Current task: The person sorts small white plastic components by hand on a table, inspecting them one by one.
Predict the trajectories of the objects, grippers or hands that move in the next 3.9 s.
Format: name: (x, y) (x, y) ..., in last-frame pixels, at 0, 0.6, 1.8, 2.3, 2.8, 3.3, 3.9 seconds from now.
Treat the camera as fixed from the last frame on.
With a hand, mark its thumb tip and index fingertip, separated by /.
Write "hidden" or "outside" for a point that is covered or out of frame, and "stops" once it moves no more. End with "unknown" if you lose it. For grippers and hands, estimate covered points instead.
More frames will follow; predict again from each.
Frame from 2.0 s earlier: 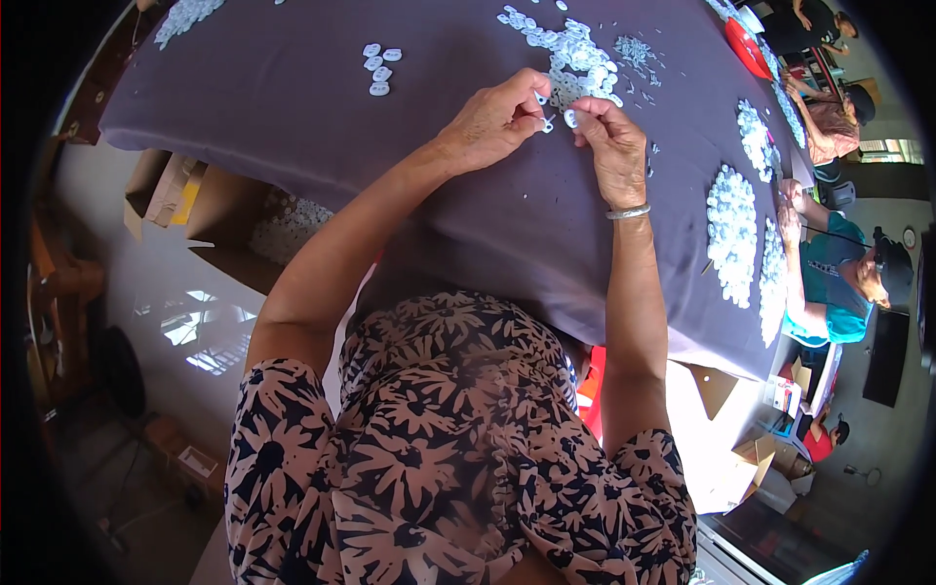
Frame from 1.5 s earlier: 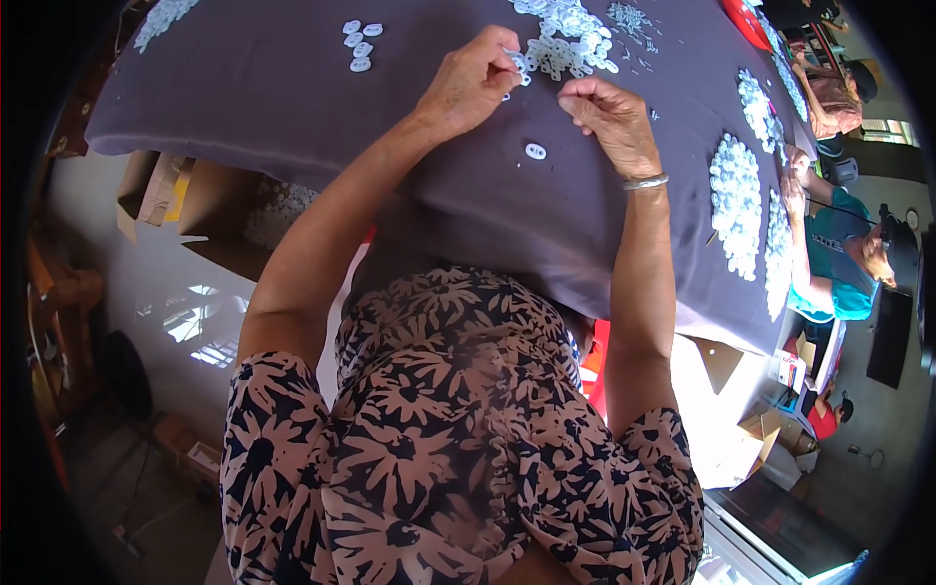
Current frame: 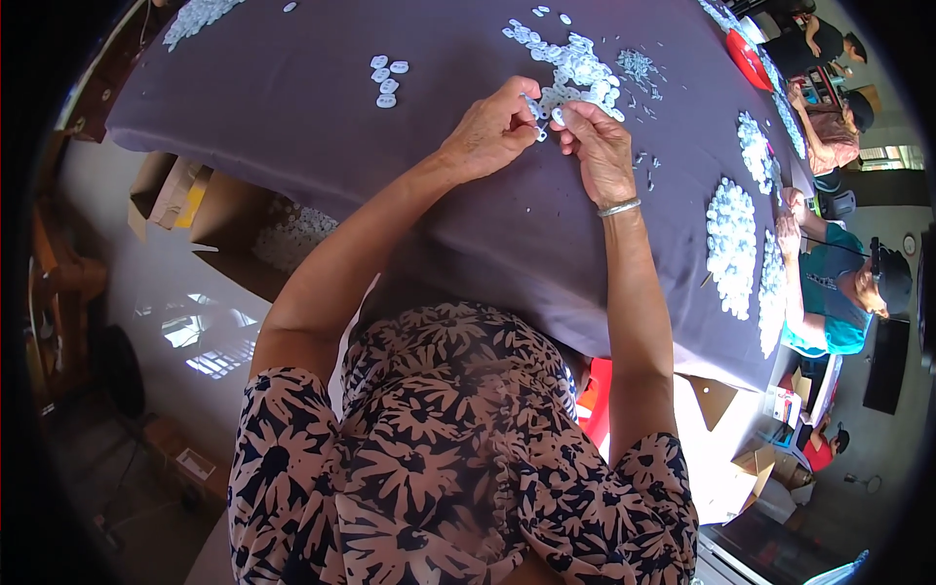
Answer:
white oval plastic cap: (557, 116) (550, 122) (538, 128) (544, 132) (544, 135) (546, 148) hidden
left hand: (532, 128)/(536, 97) (532, 133)/(538, 99) (529, 129)/(530, 99) (533, 133)/(539, 102) (539, 132)/(542, 107) (544, 138)/(557, 121) (538, 148)/(567, 133)
right hand: (569, 113)/(561, 108) (558, 119)/(552, 114) (544, 127)/(541, 123) (535, 145)/(544, 125) (532, 148)/(544, 125) (527, 153)/(549, 140) (525, 160)/(544, 158)

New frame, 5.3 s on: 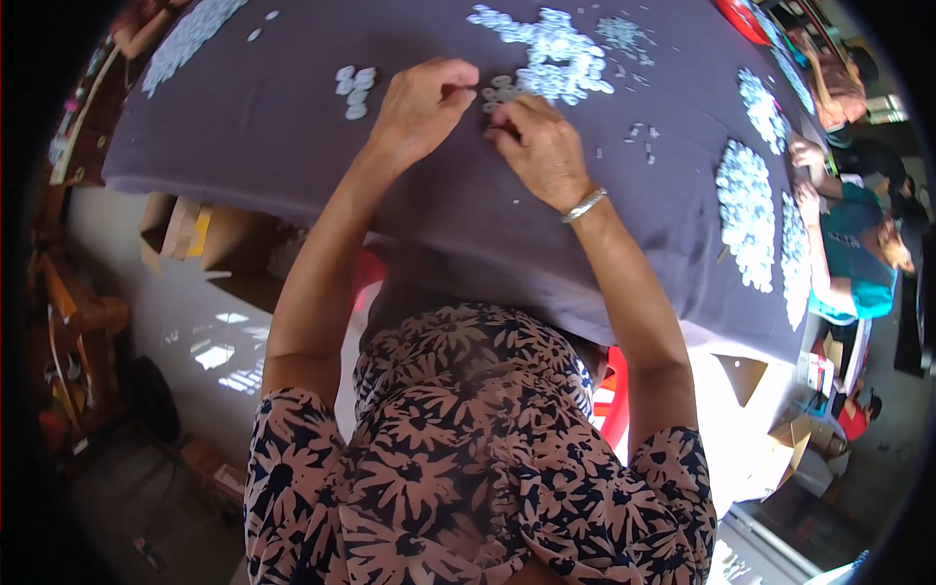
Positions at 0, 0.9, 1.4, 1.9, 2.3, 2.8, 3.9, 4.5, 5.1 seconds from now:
small white plastic insert: hidden (527, 127) (535, 120) (530, 118) (527, 113) (512, 109) (526, 119) stops
left hand: (464, 89)/(469, 74) (520, 123)/(525, 86) (527, 110)/(532, 92) (537, 126)/(530, 90) (528, 119)/(516, 85) (507, 109)/(504, 73) (522, 119)/(514, 85) (519, 119)/(514, 85) (517, 119)/(504, 93)
right hand: (498, 130)/(506, 121) (538, 112)/(522, 106) (542, 111)/(530, 106) (539, 109)/(543, 119) (538, 113)/(534, 116) (545, 104)/(541, 106) (540, 102)/(533, 97) (534, 107)/(528, 107) (528, 109)/(527, 114)

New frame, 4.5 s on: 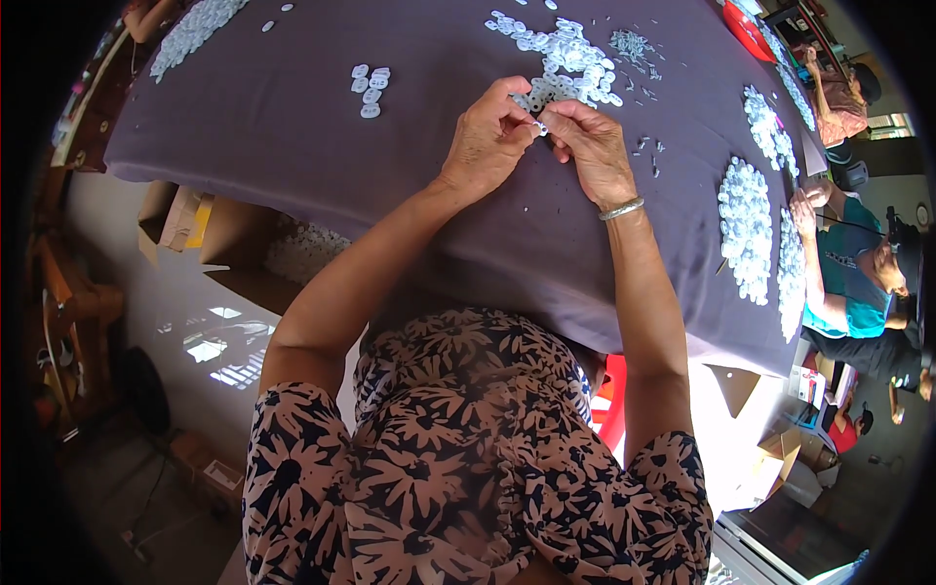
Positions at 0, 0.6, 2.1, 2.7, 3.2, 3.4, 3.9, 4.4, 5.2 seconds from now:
small white plastic insert: (541, 129) (540, 132) (486, 82) (494, 89) (496, 89) (498, 91) (547, 137) stops
left hand: (533, 128)/(529, 93) (530, 127)/(519, 101) (476, 83)/(464, 61) (485, 87)/(474, 62) (486, 88)/(478, 63) (491, 92)/(482, 65) (540, 136)/(535, 103) (539, 135)/(533, 101) (535, 131)/(526, 95)
right hand: (548, 117)/(542, 116) (542, 118)/(540, 123) (532, 108)/(521, 94) (565, 117)/(562, 105) (567, 116)/(559, 104) (570, 112)/(563, 105) (570, 111)/(573, 115) (561, 113)/(565, 118) (550, 117)/(553, 120)

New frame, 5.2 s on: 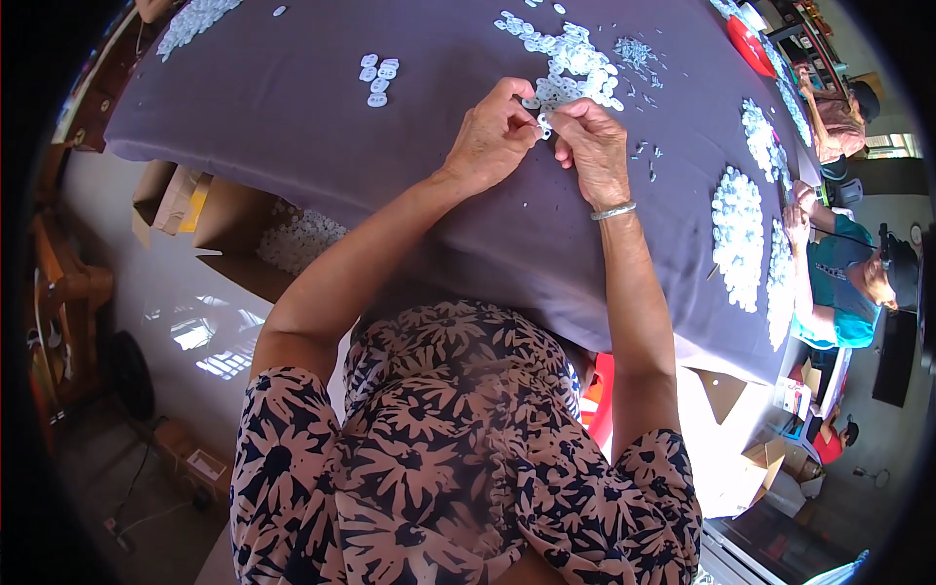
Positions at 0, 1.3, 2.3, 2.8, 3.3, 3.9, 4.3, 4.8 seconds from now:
white oval plastic cap: (546, 121) (547, 124) (542, 141) (534, 147) hidden hidden hidden hidden
left hand: (538, 130)/(531, 95) (537, 126)/(538, 95) (536, 129)/(539, 98) (533, 135)/(549, 108) (502, 100)/(507, 89) (403, 51)/(396, 37) (361, 58)/(365, 50) (496, 85)/(498, 70)
right hand: (553, 117)/(556, 120) (538, 140)/(545, 110) (524, 150)/(544, 132) (521, 150)/(543, 145) (549, 125)/(562, 132) (660, 99)/(638, 141) (733, 128)/(702, 149) (586, 114)/(588, 106)

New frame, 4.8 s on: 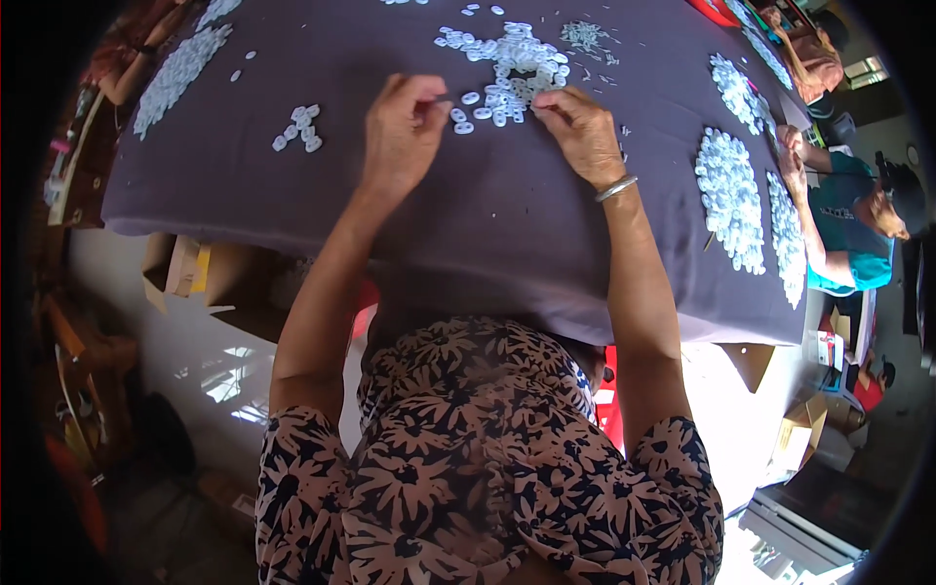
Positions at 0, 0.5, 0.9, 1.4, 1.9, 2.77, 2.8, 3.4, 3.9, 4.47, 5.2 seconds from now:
small white plastic insert: hidden hidden hidden hidden (519, 115) (492, 126) (494, 127) (490, 135) (499, 142) stops
left hand: (443, 105)/(440, 90) (452, 88)/(452, 131) (449, 87)/(448, 136) (461, 97)/(456, 130) (479, 113)/(475, 108) (488, 130)/(476, 86) (487, 130)/(476, 87) (483, 134)/(476, 95) (494, 141)/(488, 100) (493, 138)/(480, 95) (495, 136)/(481, 89)
right hand: (542, 110)/(542, 101) (522, 122)/(520, 110) (519, 121)/(522, 107) (516, 122)/(521, 111) (520, 116)/(518, 107) (499, 122)/(498, 122) (499, 122)/(497, 123) (519, 127)/(514, 123) (601, 144)/(604, 136) (519, 113)/(514, 114) (504, 121)/(500, 122)

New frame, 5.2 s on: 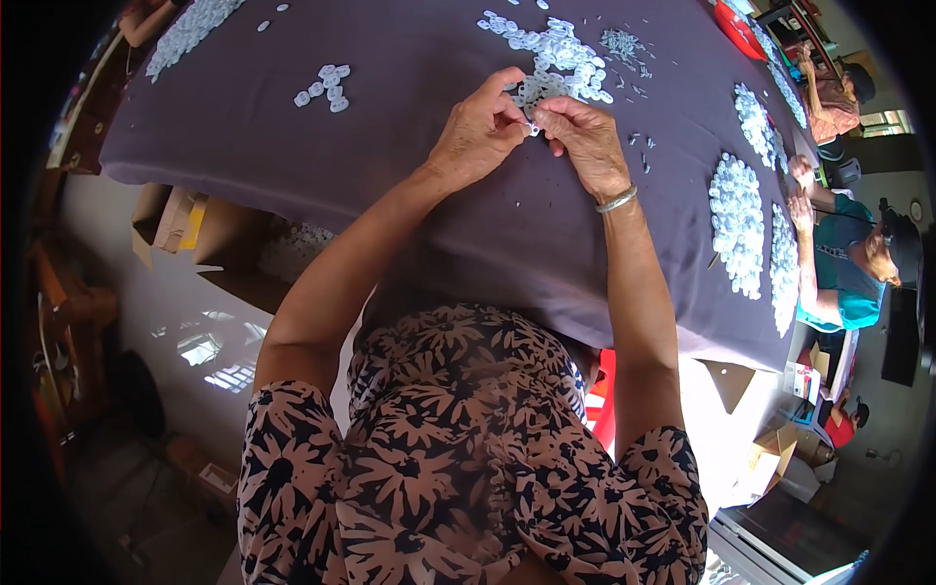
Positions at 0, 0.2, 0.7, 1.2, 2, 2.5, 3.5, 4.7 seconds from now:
small white plastic insert: (532, 129) (534, 130) (529, 130) (530, 128) (510, 114) (511, 114) (532, 130) (530, 130)
left hand: (527, 126)/(520, 78) (527, 128)/(520, 79) (524, 126)/(515, 79) (523, 127)/(512, 86) (505, 113)/(500, 78) (506, 113)/(502, 80) (525, 130)/(523, 91) (524, 128)/(515, 92)

